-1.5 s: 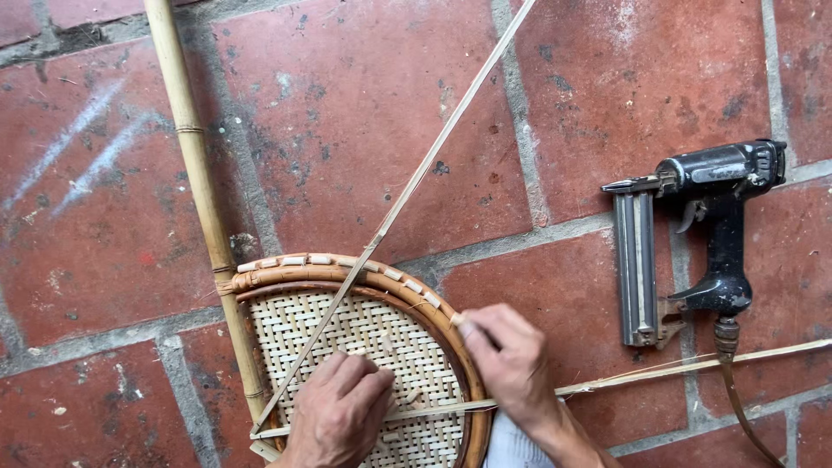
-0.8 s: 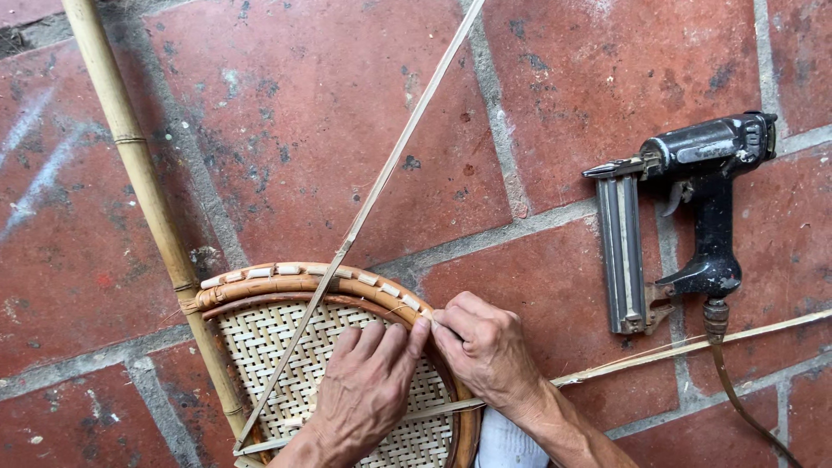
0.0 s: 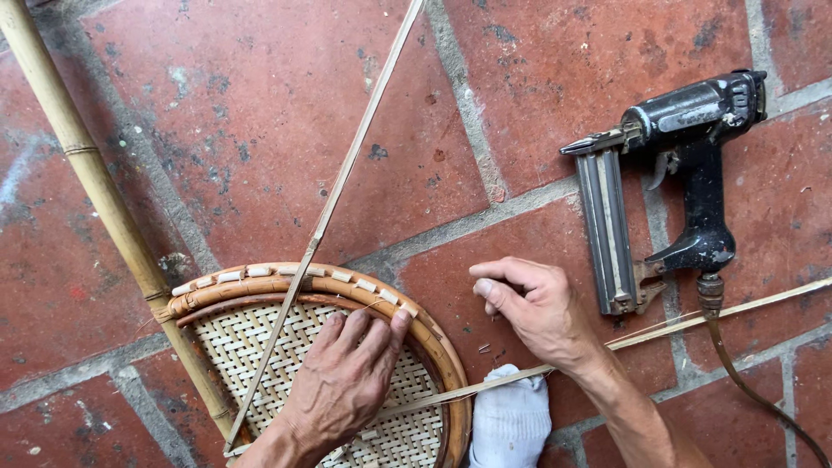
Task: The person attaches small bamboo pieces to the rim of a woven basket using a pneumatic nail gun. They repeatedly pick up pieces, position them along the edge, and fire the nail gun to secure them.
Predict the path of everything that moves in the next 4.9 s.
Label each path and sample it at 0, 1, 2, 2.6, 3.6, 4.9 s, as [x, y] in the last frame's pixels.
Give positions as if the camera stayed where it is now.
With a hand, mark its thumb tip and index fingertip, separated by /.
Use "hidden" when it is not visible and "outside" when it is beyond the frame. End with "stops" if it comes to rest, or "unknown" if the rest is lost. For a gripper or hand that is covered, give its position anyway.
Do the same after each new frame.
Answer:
black pneumatic nail gun: [695, 175] [561, 243] [529, 263] [534, 261] [693, 152] [693, 152]
left hand: [385, 359]/[399, 302] [389, 363]/[400, 308] [388, 361]/[400, 305] [388, 360]/[400, 303] [319, 405]/[313, 398] [388, 376]/[411, 327]
right hand: [490, 283]/[481, 269] [562, 263]/[537, 222] [521, 290]/[501, 249] [529, 287]/[509, 250] [463, 325]/[463, 316] [434, 338]/[428, 328]

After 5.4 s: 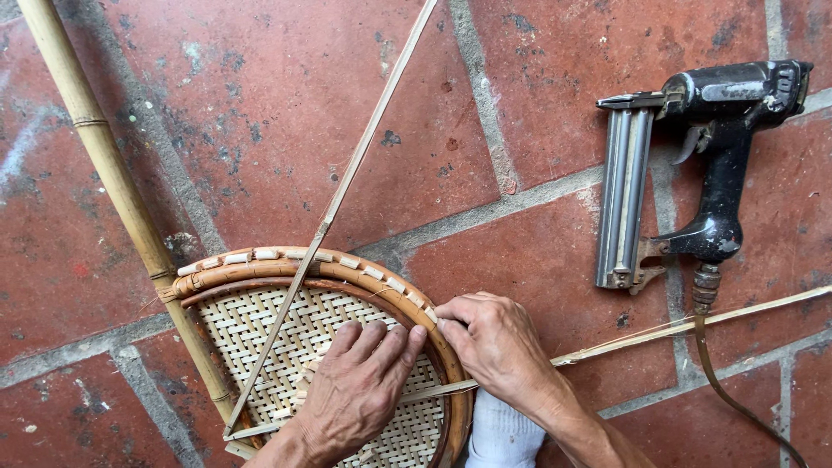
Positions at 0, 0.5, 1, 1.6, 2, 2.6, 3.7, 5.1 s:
black pneumatic nail gun: [723, 151] [723, 151] [724, 139] [589, 299] [582, 301] [579, 301] [731, 185] [731, 185]
left hand: [399, 372]/[417, 322] [410, 370]/[422, 312] [403, 367]/[421, 309] [416, 371]/[429, 314] [417, 371]/[430, 315] [411, 370]/[428, 315] [354, 460]/[350, 454] [422, 373]/[429, 348]
right hand: [442, 323]/[440, 314] [446, 324]/[440, 315] [703, 163]/[709, 154] [581, 331]/[547, 291] [567, 333]/[541, 297] [562, 336]/[545, 310] [433, 408]/[422, 387] [455, 337]/[455, 335]

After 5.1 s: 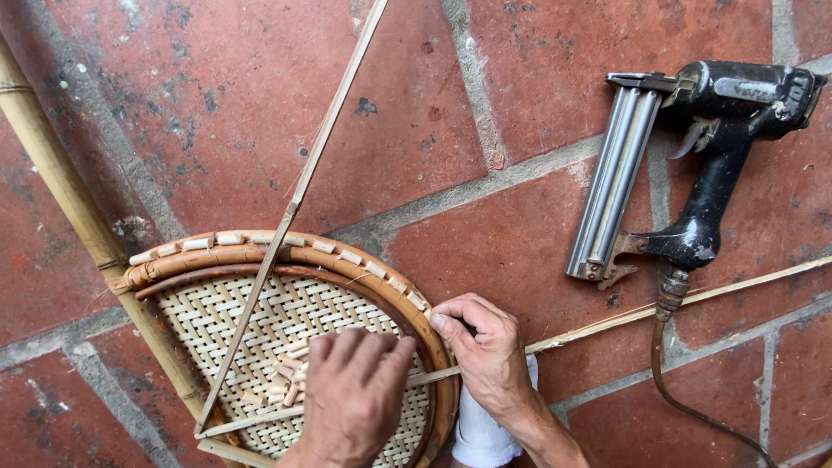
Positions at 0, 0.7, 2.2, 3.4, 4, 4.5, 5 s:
black pneumatic nail gun: [722, 153] [722, 153] [713, 153] [574, 289] [694, 210] [722, 183] [720, 186]
left hand: [400, 358]/[407, 332] [405, 376]/[418, 319] [407, 386]/[423, 324] [406, 376]/[423, 316] [327, 408]/[330, 395] [338, 389]/[337, 368] [422, 412]/[431, 401]
right hand: [435, 320]/[434, 317] [434, 312]/[433, 311] [689, 198]/[668, 157] [578, 328]/[537, 294] [666, 242]/[647, 213] [636, 245]/[644, 233] [466, 422]/[462, 405]

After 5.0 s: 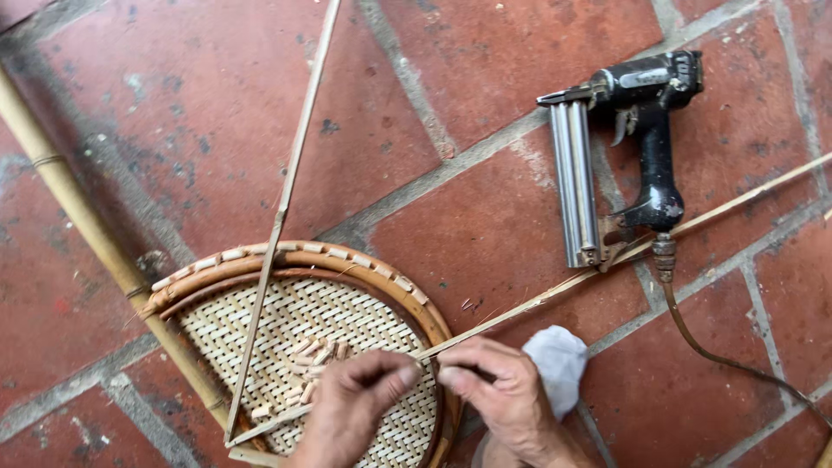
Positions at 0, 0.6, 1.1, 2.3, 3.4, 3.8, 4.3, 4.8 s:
black pneumatic nail gun: [647, 133] [647, 133] [647, 133] [647, 133] [647, 133] [623, 133] [539, 297] [538, 299]
small bamboo piece: hidden [435, 345] [418, 307] [409, 305] stops
left hand: [410, 375]/[418, 367] [431, 361]/[435, 353] [405, 363]/[404, 350] [384, 367]/[391, 334] [390, 369]/[405, 318] [392, 374]/[404, 320] [389, 368]/[407, 316] [388, 363]/[407, 315]
right hand: [451, 378]/[446, 365] [449, 359]/[443, 344] [426, 327]/[424, 323] [418, 317]/[420, 319] [594, 179]/[604, 162] [613, 169]/[599, 156] [540, 320]/[520, 313] [539, 323]/[524, 317]

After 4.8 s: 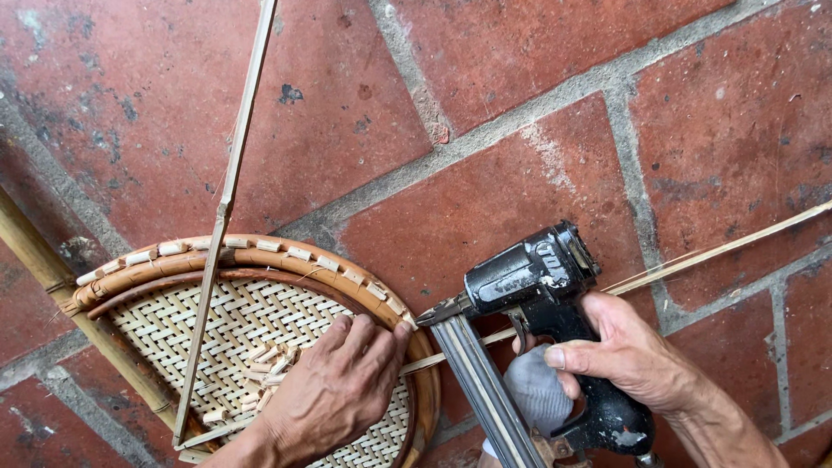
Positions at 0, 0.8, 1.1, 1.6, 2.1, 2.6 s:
black pneumatic nail gun: [554, 322] [557, 317] [624, 287] [751, 374] [695, 383] [718, 355]
left hand: [377, 371]/[403, 321] [373, 373]/[403, 321] [370, 376]/[391, 327] [381, 358]/[394, 326] [388, 292]/[379, 297] [337, 409]/[339, 401]
right hand: [552, 353]/[534, 336] [554, 344]/[535, 332] [624, 313]/[598, 285] [747, 388]/[707, 364] [701, 391]/[678, 371] [641, 361]/[645, 350]

